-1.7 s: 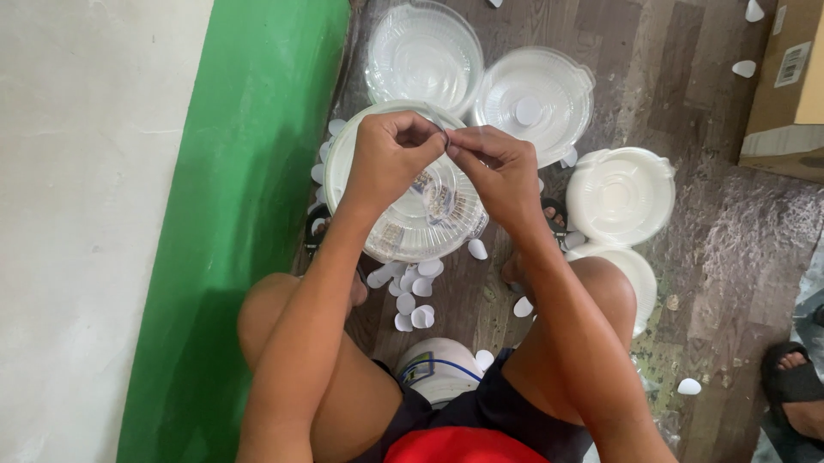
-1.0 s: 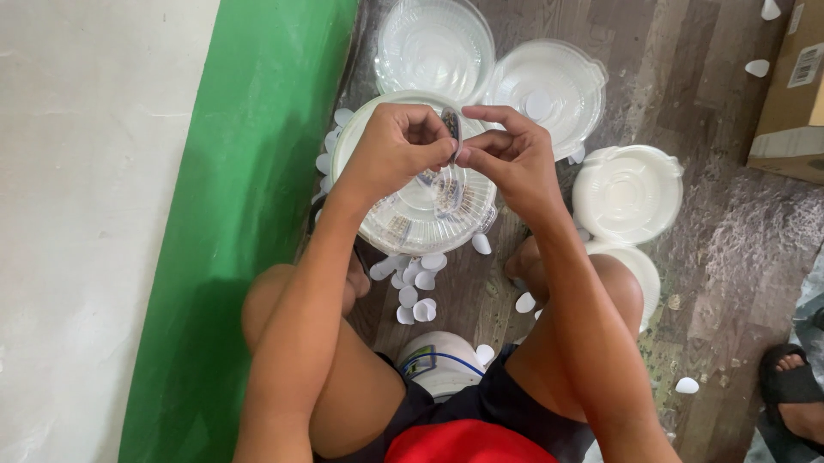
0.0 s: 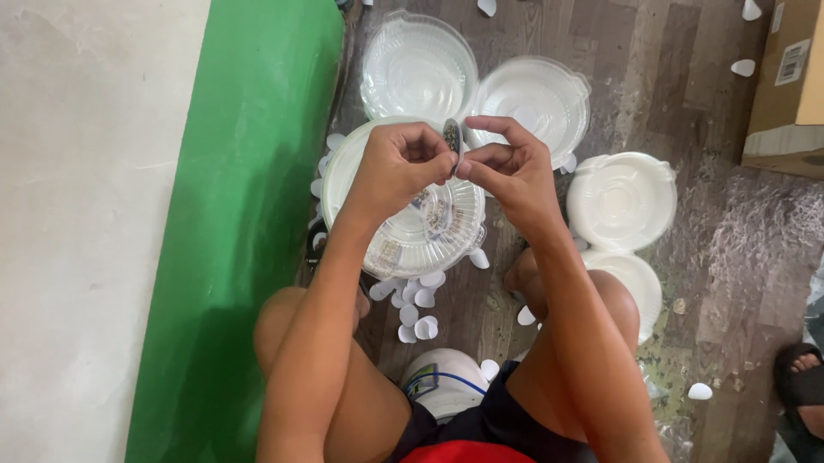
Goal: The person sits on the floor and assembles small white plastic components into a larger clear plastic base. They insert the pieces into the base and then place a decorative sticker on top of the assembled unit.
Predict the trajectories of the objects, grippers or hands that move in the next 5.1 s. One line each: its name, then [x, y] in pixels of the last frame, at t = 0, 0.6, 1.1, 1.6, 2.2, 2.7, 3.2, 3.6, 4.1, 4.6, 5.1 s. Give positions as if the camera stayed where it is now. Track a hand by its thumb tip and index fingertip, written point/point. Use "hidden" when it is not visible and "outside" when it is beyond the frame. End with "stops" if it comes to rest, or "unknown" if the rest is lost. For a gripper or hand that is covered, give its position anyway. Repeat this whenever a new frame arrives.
round Happy New Year sticker: [452, 138] [453, 132] [451, 133] [455, 131] [459, 129] [461, 127] [460, 128] [468, 121] [463, 127] stops
left hand: [463, 163]/[452, 164] [466, 158]/[454, 160] [461, 157]/[450, 159] [457, 150]/[449, 154] [459, 143]/[455, 150] [459, 142]/[454, 150] [458, 140]/[454, 148] [457, 146]/[459, 143] [459, 154]/[455, 148] stops
right hand: [457, 170]/[467, 121] [461, 164]/[483, 105] [458, 165]/[478, 108] [455, 159]/[478, 104] [461, 153]/[484, 103] [462, 150]/[485, 100] [460, 147]/[485, 104] [462, 148]/[490, 105] [454, 159]/[481, 112] stops

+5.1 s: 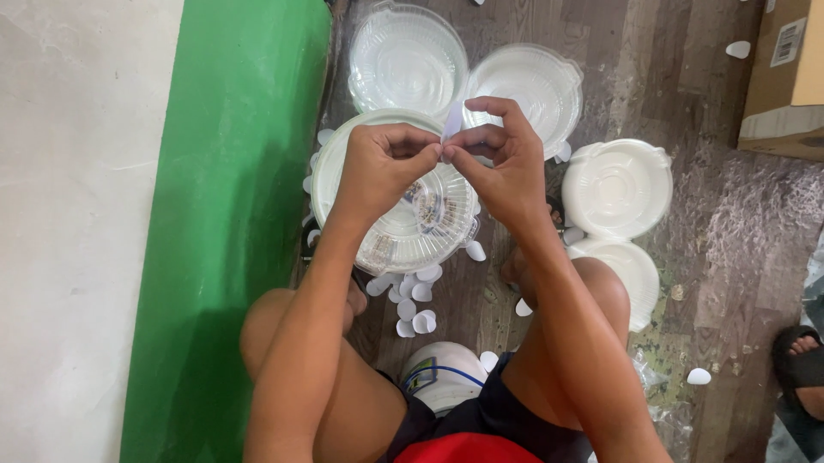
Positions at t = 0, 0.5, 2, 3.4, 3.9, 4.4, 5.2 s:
round Happy New Year sticker: [452, 122] [447, 118] [441, 148] [452, 154] [458, 152] [468, 142] [448, 118]
left hand: [444, 148]/[445, 142] [442, 147]/[445, 141] [442, 157]/[440, 162] [453, 161]/[449, 168] [458, 164]/[456, 166] [475, 157]/[464, 99] [463, 132]/[458, 144]
right hand: [444, 153]/[468, 106] [443, 149]/[463, 108] [444, 162]/[459, 115] [457, 169]/[481, 132] [461, 167]/[488, 134] [479, 155]/[505, 128] [467, 150]/[464, 150]

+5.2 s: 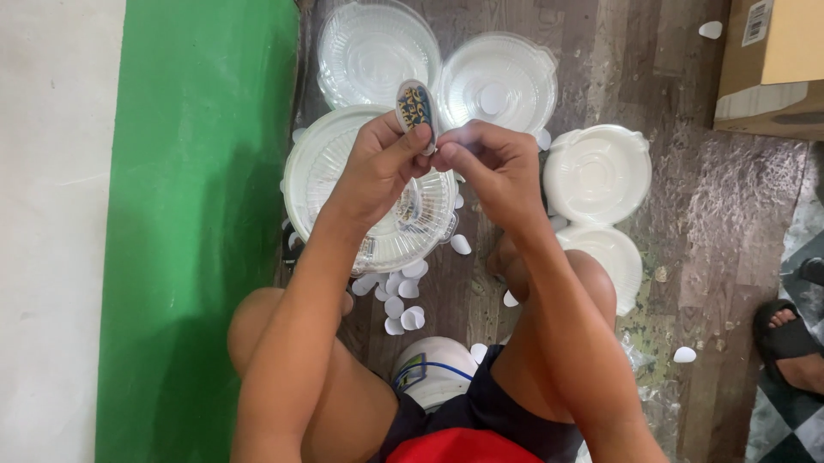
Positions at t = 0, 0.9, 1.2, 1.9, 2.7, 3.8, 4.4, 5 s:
round Happy New Year sticker: [416, 113] [413, 122] [416, 125] [421, 116] [432, 116] [430, 124] [423, 133] [421, 134]
left hand: [433, 127]/[429, 139] [437, 137]/[432, 147] [440, 142]/[437, 149] [428, 136]/[415, 128] [423, 151]/[424, 147] [427, 153]/[425, 154] [424, 159]/[422, 157] [423, 160]/[423, 158]
right hand: [437, 145]/[435, 144] [436, 150]/[434, 152] [437, 154]/[436, 156] [443, 147]/[442, 152] [425, 152]/[425, 153] [438, 151]/[434, 155] [430, 164]/[429, 162] [431, 161]/[427, 160]

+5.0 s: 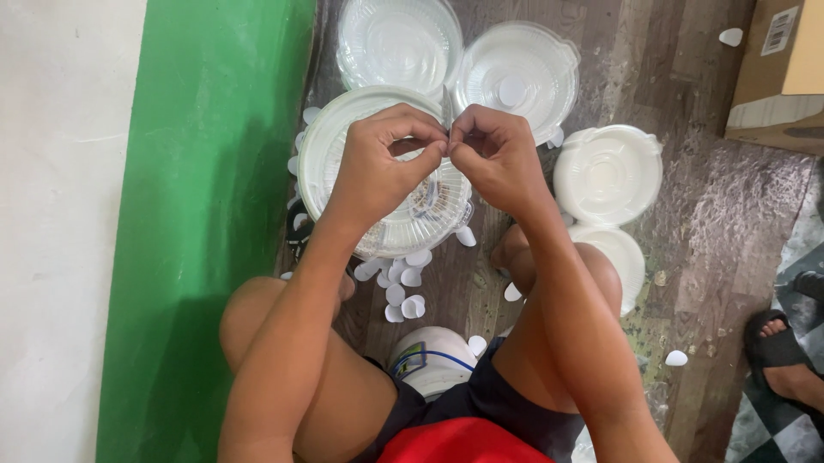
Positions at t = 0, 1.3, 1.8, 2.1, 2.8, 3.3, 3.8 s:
round Happy New Year sticker: [448, 118] [430, 170] [403, 165] [388, 207] [368, 216] [378, 215] [378, 215]
left hand: [450, 145]/[449, 143] [430, 156]/[430, 147] [395, 184]/[397, 176] [386, 207]/[389, 202] [365, 222]/[368, 226] [375, 219]/[375, 224] [366, 219]/[366, 225]
right hand: [454, 148]/[450, 146] [432, 162]/[428, 161] [399, 192]/[398, 191] [390, 213]/[392, 213] [376, 221]/[375, 226] [383, 216]/[384, 214] [383, 208]/[388, 216]

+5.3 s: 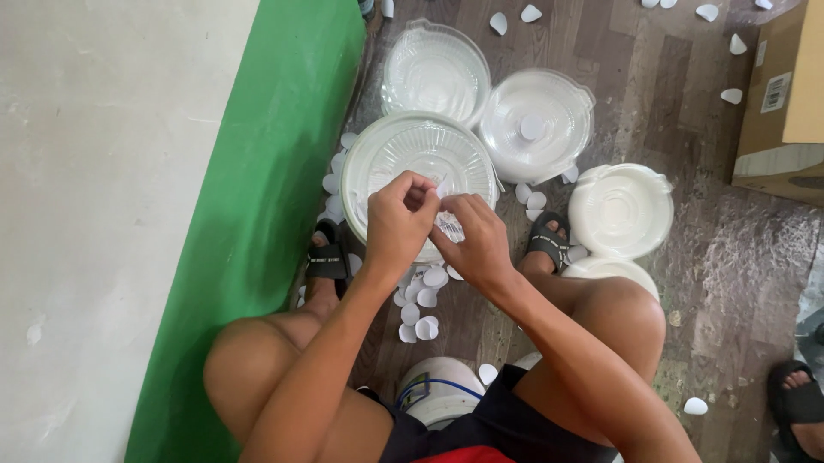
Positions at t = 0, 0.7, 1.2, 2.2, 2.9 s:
round Happy New Year sticker: [445, 219] [443, 187] [440, 220] [443, 191] [436, 192]
left hand: [432, 195]/[436, 195] [412, 171]/[414, 168] [447, 202]/[454, 200] [424, 196]/[425, 197] [413, 195]/[415, 204]
right hand: [434, 217]/[438, 211] [465, 182]/[464, 182] [457, 211]/[445, 165] [463, 191]/[464, 188] [456, 190]/[459, 197]

